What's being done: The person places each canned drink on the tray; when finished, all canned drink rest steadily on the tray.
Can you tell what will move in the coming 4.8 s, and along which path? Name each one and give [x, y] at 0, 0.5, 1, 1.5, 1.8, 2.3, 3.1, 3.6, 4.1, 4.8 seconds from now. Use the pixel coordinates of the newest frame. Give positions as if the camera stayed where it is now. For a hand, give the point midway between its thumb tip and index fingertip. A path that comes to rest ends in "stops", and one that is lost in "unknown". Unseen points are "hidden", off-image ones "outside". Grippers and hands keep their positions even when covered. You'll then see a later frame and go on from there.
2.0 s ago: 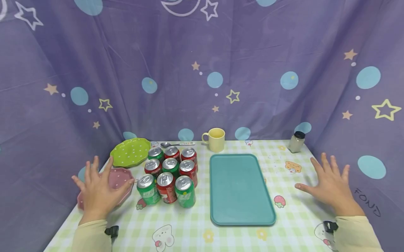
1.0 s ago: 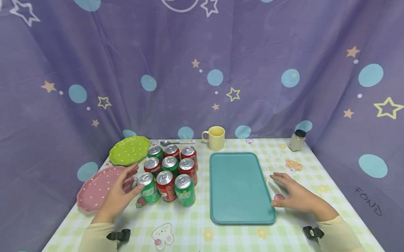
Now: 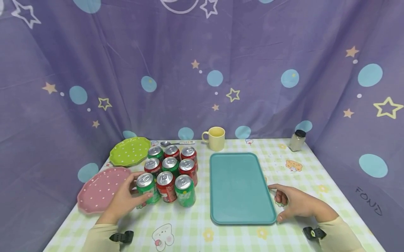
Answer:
green soda can: [148, 188] [148, 188] [142, 187] [142, 172] [170, 164] [218, 167] [243, 162] [248, 160] [252, 159] [252, 159]
left hand: [145, 183] [146, 184] [137, 181] [135, 167] [164, 158] [215, 161] [242, 156] [246, 154] stops

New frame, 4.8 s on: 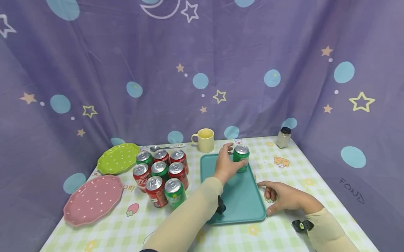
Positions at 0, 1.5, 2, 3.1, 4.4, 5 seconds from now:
red cola can: [157, 192] [157, 192] [156, 191] [156, 191] [152, 170] [203, 162]
left hand: [235, 151] [148, 182] [151, 187] [152, 189] [148, 168] [199, 158]

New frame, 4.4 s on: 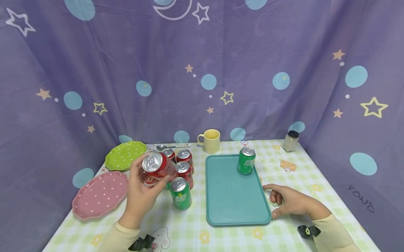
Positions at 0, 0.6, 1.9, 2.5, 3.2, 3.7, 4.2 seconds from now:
red cola can: [159, 168] [210, 162] [229, 160] stops
left hand: [155, 166] [206, 158] [225, 156] [227, 156] [223, 151] [202, 160] [177, 179]

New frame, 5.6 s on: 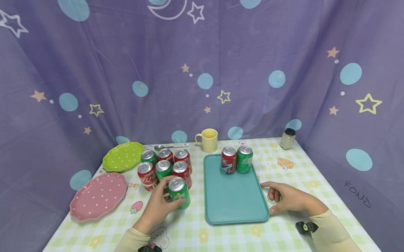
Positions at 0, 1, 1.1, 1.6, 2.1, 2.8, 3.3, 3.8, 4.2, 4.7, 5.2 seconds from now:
green soda can: [179, 193] [178, 175] [182, 173] [201, 159] [213, 158] [213, 160] stops
left hand: [177, 188] [174, 170] [176, 165] [197, 154] [211, 153] [209, 154] [210, 154] [210, 153] [206, 146] [165, 155] [141, 165]

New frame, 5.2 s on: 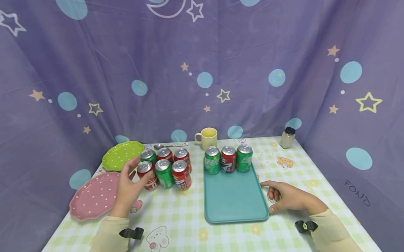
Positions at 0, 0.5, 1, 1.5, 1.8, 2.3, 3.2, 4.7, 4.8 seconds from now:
red cola can: [147, 176] [147, 176] [147, 175] [146, 175] [142, 173] [135, 165] [188, 160] [247, 171] [248, 171]
left hand: [140, 165] [141, 169] [143, 171] [142, 171] [137, 169] [130, 162] [184, 157] [244, 168] [244, 168]

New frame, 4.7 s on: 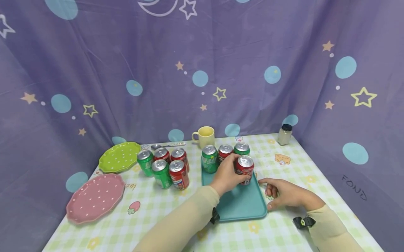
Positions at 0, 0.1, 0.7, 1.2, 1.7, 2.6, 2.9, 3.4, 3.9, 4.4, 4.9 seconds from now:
green soda can: [162, 174] [162, 174] [162, 174] [162, 174] [162, 174] [162, 174] [162, 174] [162, 174] [161, 174] [156, 170] [152, 163]
left hand: [241, 166] [242, 166] [242, 165] [241, 165] [222, 163] [154, 163] [156, 167] [157, 170] [157, 170] [149, 165] [145, 160]

